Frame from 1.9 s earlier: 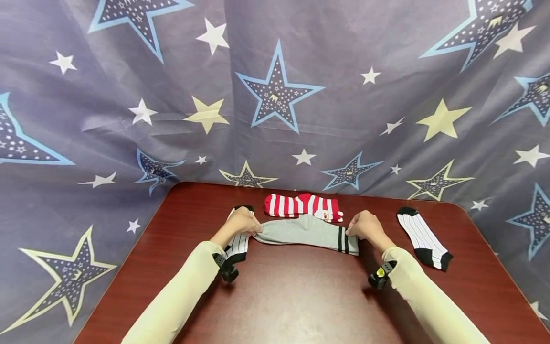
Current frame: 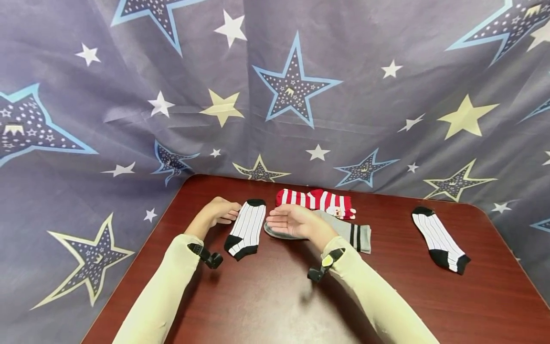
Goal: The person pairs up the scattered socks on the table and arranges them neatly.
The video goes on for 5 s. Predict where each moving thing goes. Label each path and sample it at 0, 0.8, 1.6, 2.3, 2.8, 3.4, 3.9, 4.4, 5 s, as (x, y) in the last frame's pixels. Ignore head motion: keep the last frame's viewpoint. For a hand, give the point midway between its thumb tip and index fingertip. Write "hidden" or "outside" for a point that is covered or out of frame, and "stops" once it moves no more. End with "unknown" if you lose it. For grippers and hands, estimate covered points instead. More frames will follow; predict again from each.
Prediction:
white pinstriped ankle sock: (247, 227) (247, 229) (245, 227) (245, 226) (247, 225) (252, 226) (256, 221) (268, 204) (275, 204)
left hand: (234, 209) (234, 213) (234, 216) (239, 218) (240, 215) (242, 216) (252, 213) (262, 198) (267, 195)
right hand: (266, 211) (256, 215) (252, 219) (253, 220) (252, 219) (252, 218) (252, 215) (265, 202) (276, 207)

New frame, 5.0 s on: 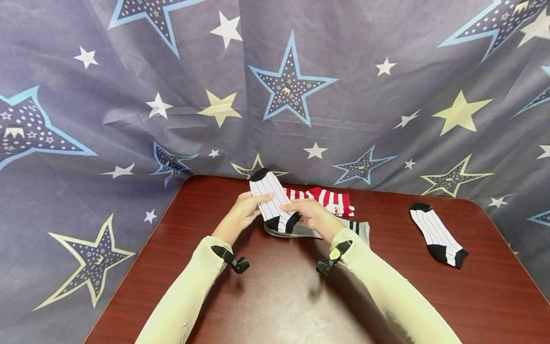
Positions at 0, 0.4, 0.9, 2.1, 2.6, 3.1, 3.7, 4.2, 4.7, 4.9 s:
white pinstriped ankle sock: (273, 202) (279, 208) (288, 212) (304, 214) (308, 214) (313, 218) (312, 220) (312, 229) (312, 239) (312, 242)
left hand: (266, 194) (264, 202) (268, 205) (272, 203) (274, 206) (278, 214) (276, 215) (277, 220) (276, 230) (276, 233)
right hand: (275, 206) (283, 212) (298, 213) (320, 211) (325, 211) (330, 212) (330, 213) (331, 222) (330, 230) (330, 233)

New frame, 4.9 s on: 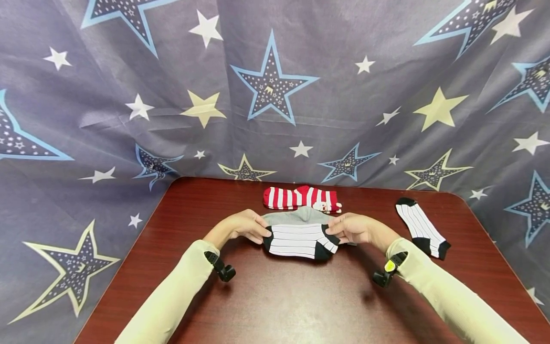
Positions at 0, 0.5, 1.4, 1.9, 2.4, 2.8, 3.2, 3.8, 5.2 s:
white pinstriped ankle sock: (300, 240) (299, 246) stops
left hand: (264, 233) (265, 238) (265, 240) (264, 240) (263, 238) (262, 238) (261, 237) (261, 237) (293, 219)
right hand: (317, 230) (318, 235) (319, 241) (320, 242) (321, 242) (321, 241) (321, 242) (320, 241) (357, 211)

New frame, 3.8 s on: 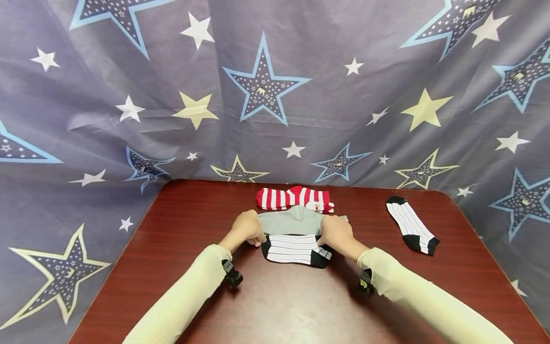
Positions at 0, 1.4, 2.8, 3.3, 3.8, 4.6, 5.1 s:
white pinstriped ankle sock: (412, 225) (412, 225) (412, 225) (406, 224) (404, 225) (400, 225) (395, 227)
left hand: (255, 238) (286, 219) (377, 221) stops
right hand: (313, 240) (349, 210) (417, 208) (408, 215) (401, 219) (394, 221) (386, 224)

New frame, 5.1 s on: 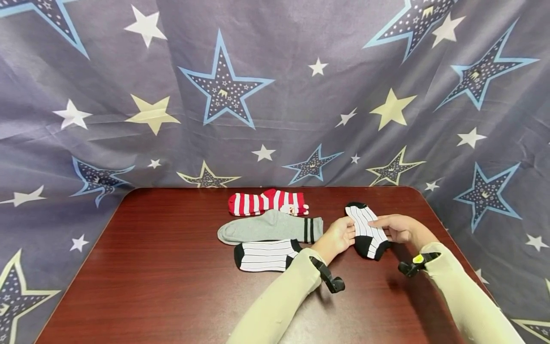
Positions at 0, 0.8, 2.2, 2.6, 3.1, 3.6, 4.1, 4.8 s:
white pinstriped ankle sock: (366, 229) (352, 216) (288, 217) (284, 213) (282, 212) (280, 210) (279, 217) (277, 220)
left hand: (349, 223) (338, 207) (282, 206) (279, 201) (267, 202) (260, 207) (256, 206) (247, 209)
right hand: (359, 224) (344, 207) (284, 210) (282, 216) (288, 217) (293, 216) (295, 218) (296, 214)

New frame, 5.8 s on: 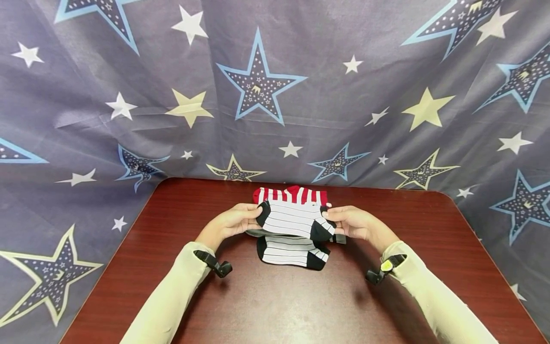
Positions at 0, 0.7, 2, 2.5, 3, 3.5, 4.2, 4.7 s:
white pinstriped ankle sock: (294, 220) (291, 223) (290, 238) (291, 241) (292, 245) stops
left hand: (260, 210) (254, 215) (254, 225) (260, 228) (261, 230) (263, 233) (261, 238) (259, 241)
right hand: (317, 216) (315, 217) (311, 228) (308, 231) (308, 233) (308, 235) (308, 237) (309, 239)

